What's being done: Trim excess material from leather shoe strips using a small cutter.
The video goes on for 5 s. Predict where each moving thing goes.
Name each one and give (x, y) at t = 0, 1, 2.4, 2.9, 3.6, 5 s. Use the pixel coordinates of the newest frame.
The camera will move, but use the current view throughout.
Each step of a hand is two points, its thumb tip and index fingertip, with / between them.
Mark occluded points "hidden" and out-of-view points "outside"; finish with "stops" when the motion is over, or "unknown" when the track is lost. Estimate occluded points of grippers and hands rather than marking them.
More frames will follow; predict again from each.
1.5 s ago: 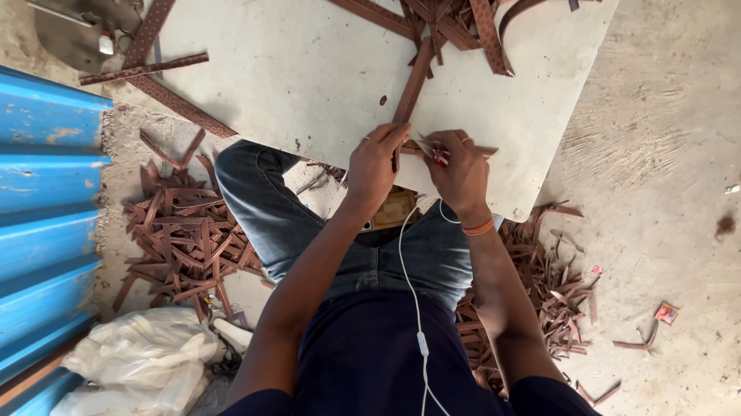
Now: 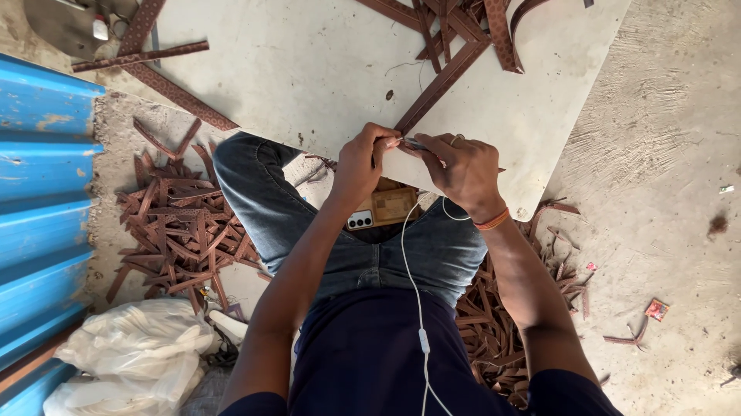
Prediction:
thin brown leather strip: hidden hidden (383, 142) (388, 143) (369, 132) (383, 149)
left hand: (389, 139)/(389, 136) (392, 142)/(392, 137) (391, 128)/(392, 127) (393, 130)/(392, 129) (387, 122)/(389, 126) (393, 131)/(391, 128)

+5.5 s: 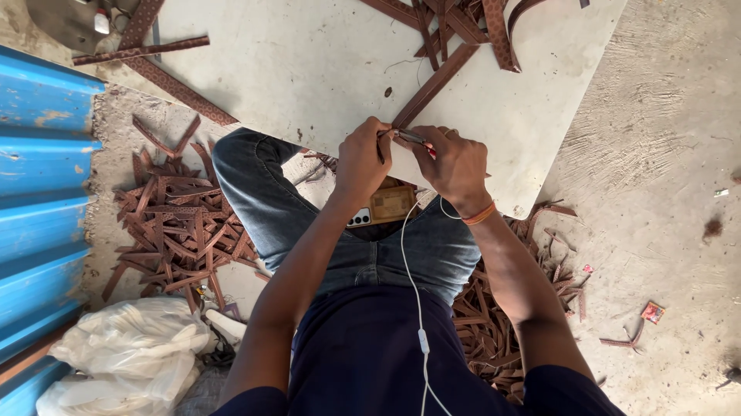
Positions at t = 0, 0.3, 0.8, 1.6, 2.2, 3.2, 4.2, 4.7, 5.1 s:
small red-handled cutter: (417, 141) (407, 137) (410, 144) (410, 139) (407, 138) (401, 140) (402, 141) (399, 143) (396, 142)
thin brown leather strip: (381, 148) (392, 155) (379, 146) (371, 145) (373, 145) (368, 140) (363, 144) (354, 147) (362, 153)
left hand: (389, 133)/(386, 132) (393, 138)/(389, 132) (385, 132)/(382, 130) (382, 131)/(380, 129) (378, 132)/(375, 129) (373, 130)/(369, 130) (371, 131)/(370, 132) (363, 134)/(365, 134) (369, 138)/(367, 135)
right hand: (415, 142)/(419, 131) (407, 138)/(413, 134) (409, 147)/(413, 136) (403, 138)/(411, 132) (398, 138)/(410, 133) (397, 144)/(407, 139) (395, 142)/(407, 136) stops

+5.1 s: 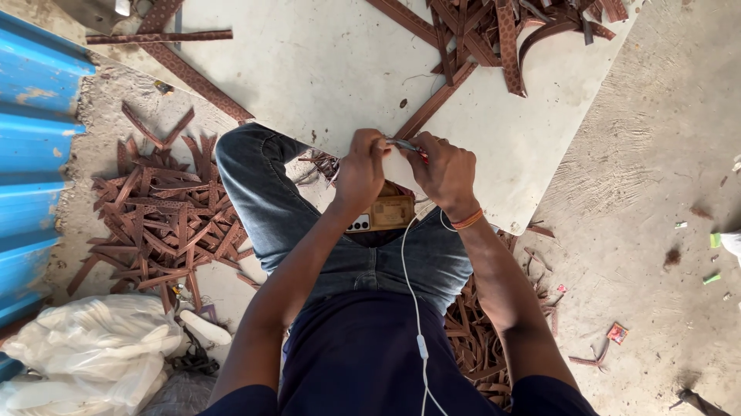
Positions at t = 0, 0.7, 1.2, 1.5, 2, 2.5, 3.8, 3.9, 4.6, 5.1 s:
small red-handled cutter: (409, 147) (421, 160) (441, 180) (381, 195) (466, 143) (453, 154) (449, 160) (449, 160) (438, 144) (463, 165)
V-shaped brown leather strip: (425, 112) (417, 124) (435, 143) (364, 137) hidden hidden hidden hidden hidden hidden
thin brown leather strip: (374, 155) (359, 131) (268, 122) (309, 178) hidden hidden hidden hidden hidden hidden
V-shaped brown leather strip with thin tail: hidden hidden hidden hidden hidden hidden hidden hidden (397, 72) (404, 135)
left hand: (383, 141)/(380, 138) (368, 130)/(373, 129) (273, 123)/(285, 122) (323, 186)/(325, 188) (405, 238)/(403, 240) (428, 217)/(427, 218) (467, 160)/(468, 158) (470, 147)/(470, 145) (388, 92)/(377, 80) (398, 111)/(400, 111)
right hand: (402, 149)/(415, 145) (413, 156)/(420, 154) (428, 179)/(437, 160) (364, 207)/(358, 168) (452, 135)/(452, 129) (439, 144)/(440, 140) (437, 149)/(440, 145) (438, 149)/(440, 145) (432, 151)/(441, 135) (468, 157)/(455, 157)

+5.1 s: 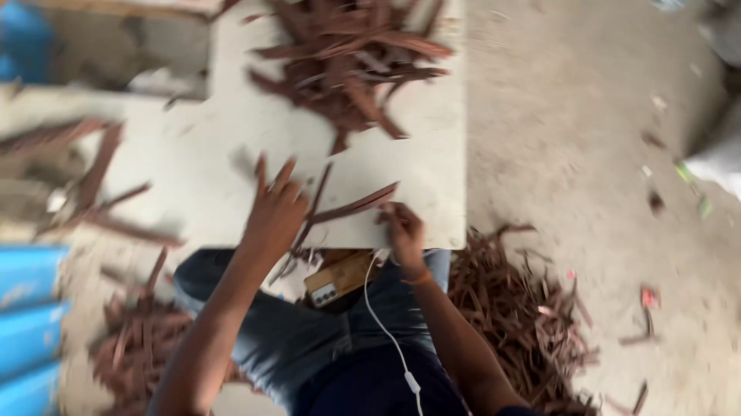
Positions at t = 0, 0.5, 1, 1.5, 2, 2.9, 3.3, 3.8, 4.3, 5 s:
small red-handled cutter: (388, 216) (373, 208) (357, 198) (333, 206) (341, 199) (349, 207) (353, 210) (350, 213) (348, 209) (340, 208)
V-shaped brown leather strip with thin tail: (318, 216) (319, 209) (307, 180) (302, 190) (309, 183) (328, 174) (343, 176) (339, 175) (340, 174) (334, 177)
left hand: (298, 203)/(301, 202) (312, 224)/(314, 201) (303, 209)/(296, 195) (294, 218)/(286, 193) (307, 207)/(303, 202) (313, 209)/(322, 196) (336, 209)/(332, 205) (333, 208)/(331, 205) (326, 205)/(325, 203) (334, 221)/(329, 216)
right hand: (388, 208)/(380, 211) (383, 217)/(380, 202) (360, 211)/(357, 188) (340, 215)/(334, 196) (348, 206)/(348, 190) (361, 210)/(361, 196) (353, 210)/(353, 198) (350, 210)/(348, 202) (352, 209)/(352, 204) (338, 212)/(341, 203)

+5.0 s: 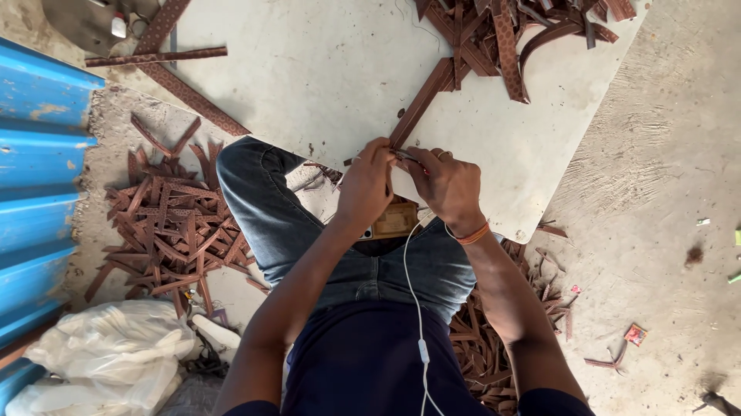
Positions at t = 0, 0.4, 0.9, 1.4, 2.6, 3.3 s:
small red-handled cutter: (408, 157) (406, 164) (434, 189) (427, 193) (425, 179) (406, 175)
V-shaped brown leather strip with thin tail: (410, 119) (415, 129) (421, 132) (424, 130) (411, 132) (409, 132)
left hand: (390, 166)/(388, 159) (387, 158)/(384, 154) (397, 158)/(391, 154) (408, 163)/(401, 153) (386, 159)/(383, 157) (385, 156)/(382, 155)
right hand: (405, 160)/(411, 152) (409, 165)/(412, 159) (413, 183)/(431, 162) (425, 194)/(427, 174) (423, 181)/(429, 166) (404, 174)/(406, 165)

